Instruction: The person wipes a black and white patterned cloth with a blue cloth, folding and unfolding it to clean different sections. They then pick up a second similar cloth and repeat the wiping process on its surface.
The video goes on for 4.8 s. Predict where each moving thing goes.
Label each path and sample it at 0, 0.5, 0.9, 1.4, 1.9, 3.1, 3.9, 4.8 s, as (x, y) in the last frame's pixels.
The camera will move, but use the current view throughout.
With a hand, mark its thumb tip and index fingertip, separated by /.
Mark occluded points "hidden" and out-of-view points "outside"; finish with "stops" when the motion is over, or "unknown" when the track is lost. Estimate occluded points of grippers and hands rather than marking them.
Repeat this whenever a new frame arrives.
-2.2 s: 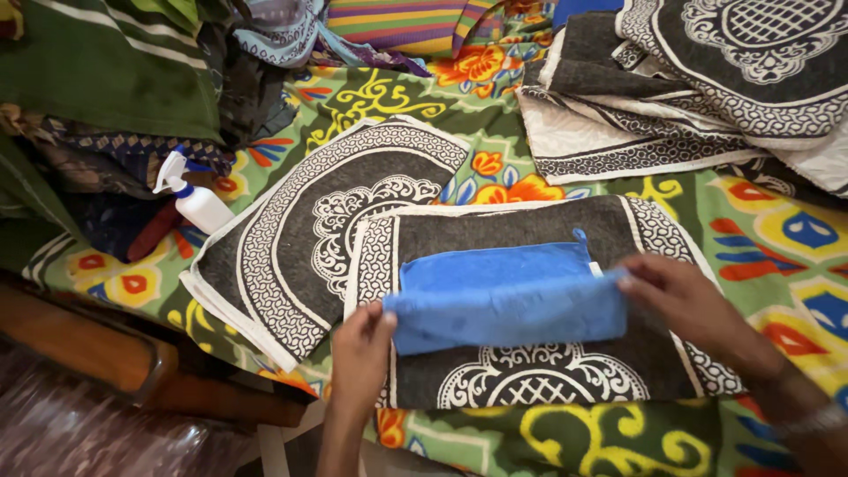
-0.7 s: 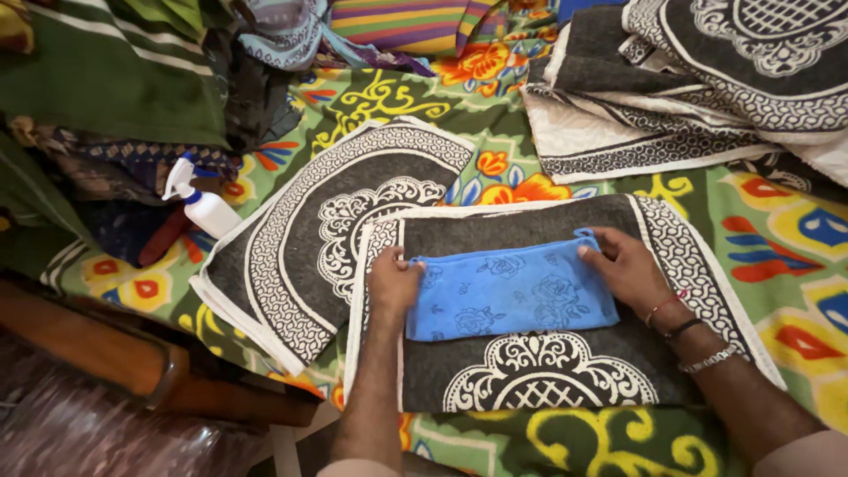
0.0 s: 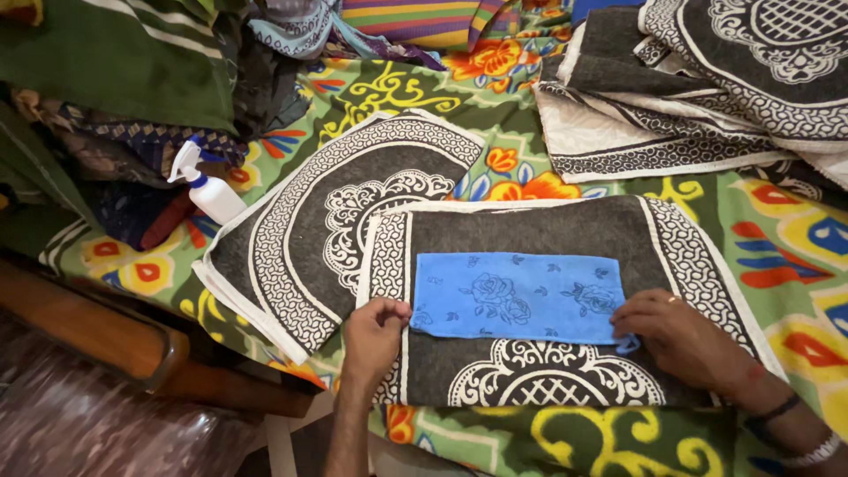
small blue wiping cloth: (517, 297) (520, 289) (553, 283) (562, 298) (558, 288) (526, 219) (376, 281) (527, 181)
black and white patterned cloth: (556, 311) (556, 311) (556, 311) (556, 311) (556, 311) (449, 350) (418, 354) (472, 330)
left hand: (396, 307)/(402, 302) (431, 298)/(413, 306) (530, 287)/(521, 271) (521, 310)/(511, 286) (526, 330)/(515, 301) (411, 336)/(398, 299) (427, 339)/(404, 303) (435, 341)/(414, 302)
right hand: (643, 339)/(612, 331) (489, 343)/(493, 284) (592, 274)/(568, 273) (597, 286)/(612, 249) (546, 322)/(557, 265) (521, 224)/(510, 215) (423, 278)/(374, 276) (534, 199)/(516, 187)

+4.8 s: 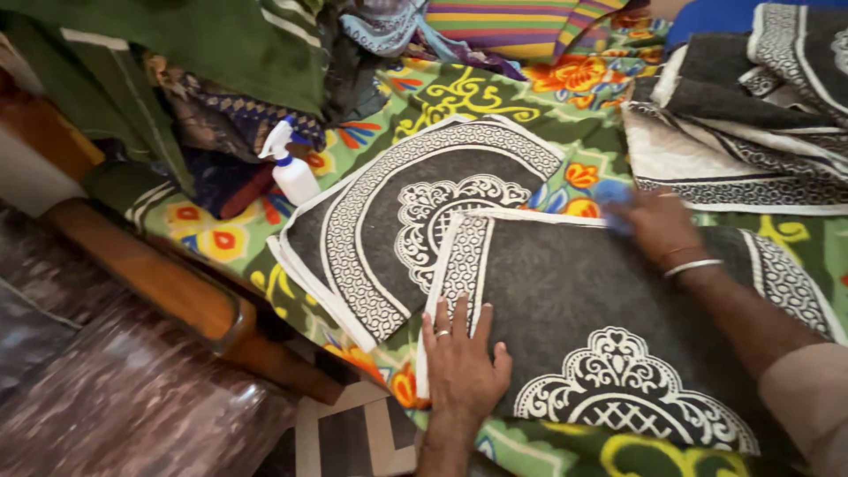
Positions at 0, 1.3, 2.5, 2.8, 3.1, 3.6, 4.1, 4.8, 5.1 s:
small blue wiping cloth: (611, 203) (818, 307) hidden hidden hidden (637, 350) (795, 352) (621, 364) (732, 304)
black and white patterned cloth: (616, 331) (611, 325) (725, 159) (649, 283) (633, 313) (631, 304) (624, 303) (633, 322) (642, 318)
left hand: (502, 346)/(484, 304) (468, 247)/(472, 215) (498, 176)/(495, 178) (430, 284)/(434, 273) (407, 322)/(411, 308) (595, 346)/(582, 308) (618, 364)/(580, 308) (621, 392)/(576, 328) (632, 395)/(579, 331)
right hand: (615, 222)/(597, 207) (751, 278)/(736, 238) outside outside outside (626, 400)/(611, 355) (792, 393)/(793, 353) (642, 402)/(620, 369) (731, 321)/(713, 303)

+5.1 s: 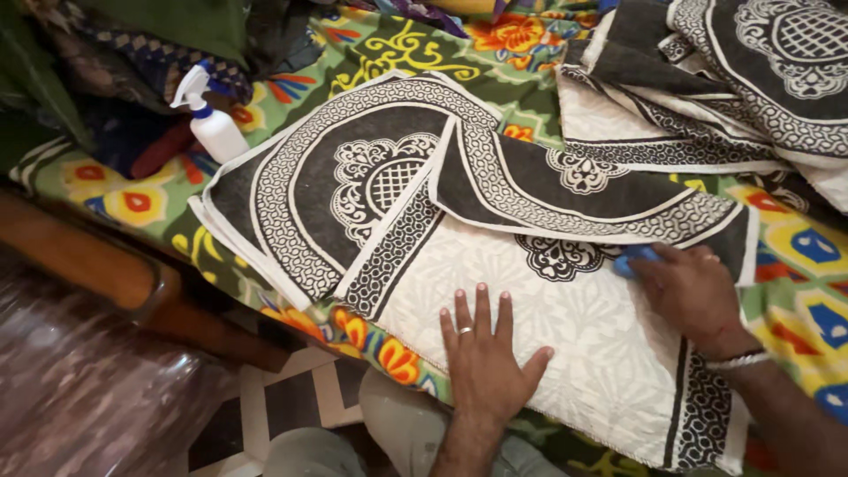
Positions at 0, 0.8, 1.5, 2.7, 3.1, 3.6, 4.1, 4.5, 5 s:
small blue wiping cloth: (636, 260) (487, 281) (430, 286) (429, 215) (395, 242) (464, 278) (633, 281) (636, 296) (638, 295)
black and white patterned cloth: (556, 278) (571, 285) (562, 283) (562, 277) (554, 275) (540, 273) (555, 267) (552, 266) (546, 269)
left hand: (549, 350)/(502, 294) (473, 298)/(459, 277) (449, 310)/(423, 274) (462, 318)/(383, 285) (462, 320)/(384, 289) (459, 317)/(381, 285) (446, 276)/(409, 246) (475, 214)/(490, 179) (530, 185)/(546, 172)
right hand: (634, 275)/(620, 260) (488, 298)/(474, 265) (449, 310)/(426, 287) (447, 239)/(421, 223) (415, 248)/(396, 247) (487, 294)/(458, 275) (626, 270)/(647, 277) (648, 272)/(642, 244) (643, 262)/(643, 243)

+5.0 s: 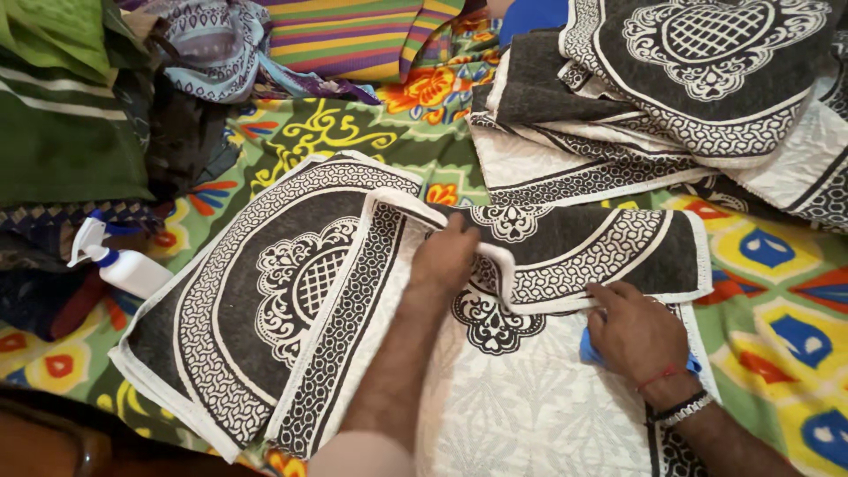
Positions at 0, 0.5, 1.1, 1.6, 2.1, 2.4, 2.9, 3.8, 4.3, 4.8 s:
small blue wiping cloth: (596, 348) (642, 325) (712, 433) (664, 352) (607, 257) (568, 401) (480, 375) (540, 314) (459, 344) (496, 291)
black and white patterned cloth: (497, 338) (514, 345) (501, 364) (497, 438) (505, 397) (493, 382) (488, 383) (496, 389) (499, 391) (504, 397)
left hand: (462, 250)/(475, 234) (369, 320)/(360, 312) (359, 374)/(376, 362) (177, 426)/(171, 409) (491, 366)/(476, 318) (484, 381)/(466, 336) (482, 391)/(465, 339) (494, 400)/(463, 348) (495, 404)/(465, 356) (452, 380)/(420, 355)
right hand: (593, 312)/(589, 289) (664, 309)/(657, 284) (714, 405)/(687, 366) (669, 358)/(659, 330) (602, 293)/(593, 281) (550, 439)/(521, 410) (503, 386)/(486, 373) (546, 326)/(529, 312) (481, 349)/(460, 338) (509, 302)/(494, 287)

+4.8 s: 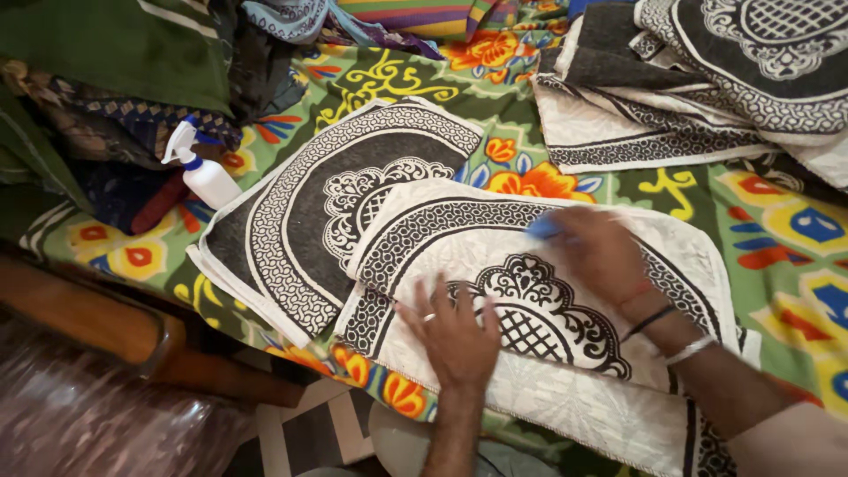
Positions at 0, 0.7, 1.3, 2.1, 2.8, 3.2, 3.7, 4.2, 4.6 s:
small blue wiping cloth: (546, 231) (456, 260) (441, 247) (388, 242) (369, 228) (416, 189) (397, 223) (545, 201) (561, 250)
black and white patterned cloth: (543, 325) (541, 322) (539, 321) (516, 312) (511, 316) (497, 311) (510, 309) (518, 316) (517, 321)
left hand: (496, 306)/(467, 283) (482, 305)/(450, 279) (442, 301)/(412, 275) (423, 303)/(384, 272) (420, 303)/(386, 272) (420, 305)/(385, 274) (417, 304)/(379, 276) (418, 302)/(390, 267) (430, 299)/(391, 269)
right hand: (557, 242)/(545, 227) (478, 272)/(464, 241) (450, 260)/(442, 228) (400, 258)/(393, 235) (387, 229)/(370, 226) (421, 194)/(407, 192) (405, 233)/(388, 228) (544, 214)/(526, 205) (571, 266)/(550, 256)

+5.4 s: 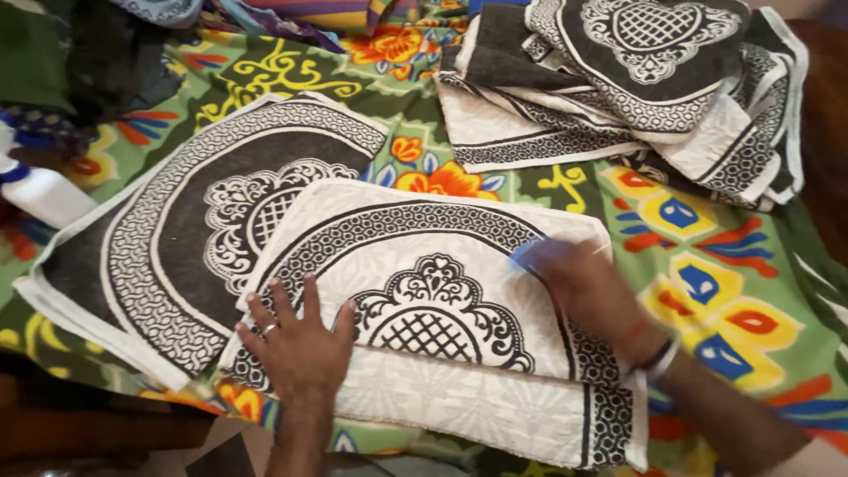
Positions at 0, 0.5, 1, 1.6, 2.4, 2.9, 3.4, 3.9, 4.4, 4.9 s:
small blue wiping cloth: (530, 256) (663, 321) (633, 327) (626, 293) (618, 252) (516, 256) (470, 255) (422, 210) (414, 171) (373, 162)
black and white patterned cloth: (437, 318) (440, 313) (448, 323) (467, 293) (455, 302) (456, 308) (456, 305) (457, 302) (469, 304) (469, 294)
left hand: (348, 306)/(304, 276) (321, 313)/(307, 289) (290, 303)/(294, 289) (327, 185)/(323, 152) (459, 267)/(441, 229) (429, 284)/(402, 243) (432, 282)/(403, 245) stops
right hand: (548, 277)/(527, 266) (653, 337)/(658, 331) (609, 392)/(609, 381) (636, 267)/(641, 258) (604, 260)/(609, 243) (510, 279)/(505, 253) (447, 283)/(440, 259) (438, 227)/(430, 211) (421, 191)/(413, 181) (388, 176)/(379, 160)

